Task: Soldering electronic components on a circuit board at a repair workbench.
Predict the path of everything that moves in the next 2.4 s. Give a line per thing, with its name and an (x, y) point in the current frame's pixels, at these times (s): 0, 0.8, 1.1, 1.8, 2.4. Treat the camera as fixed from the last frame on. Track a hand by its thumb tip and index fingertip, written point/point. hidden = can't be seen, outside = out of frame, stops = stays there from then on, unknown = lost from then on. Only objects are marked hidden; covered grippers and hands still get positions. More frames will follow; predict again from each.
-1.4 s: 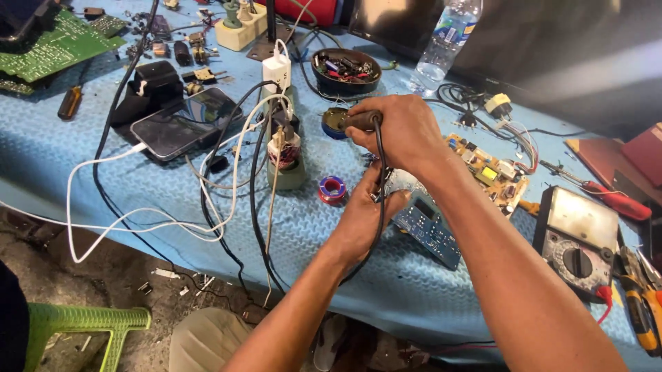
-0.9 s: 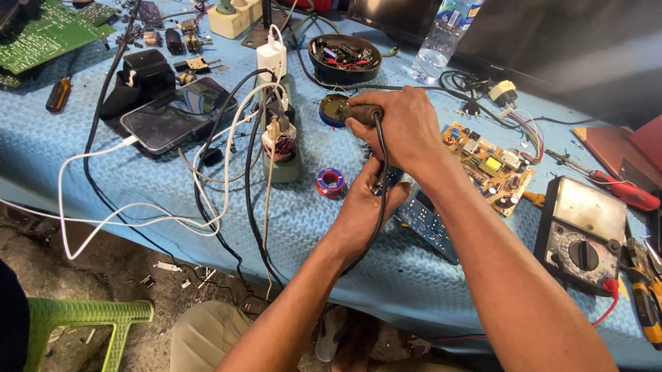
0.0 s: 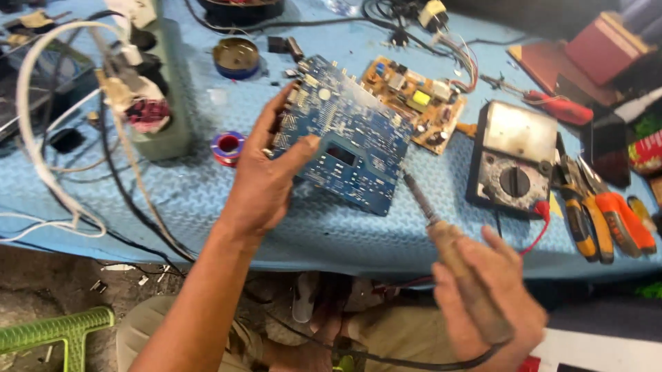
wooden-handled soldering iron: (455, 258) (422, 269) (415, 268) (401, 270) (413, 271)
right hand: (436, 267)/(465, 245) (411, 279)/(424, 271) (402, 279)/(419, 268) (388, 280)/(408, 268) (397, 282)/(419, 271)

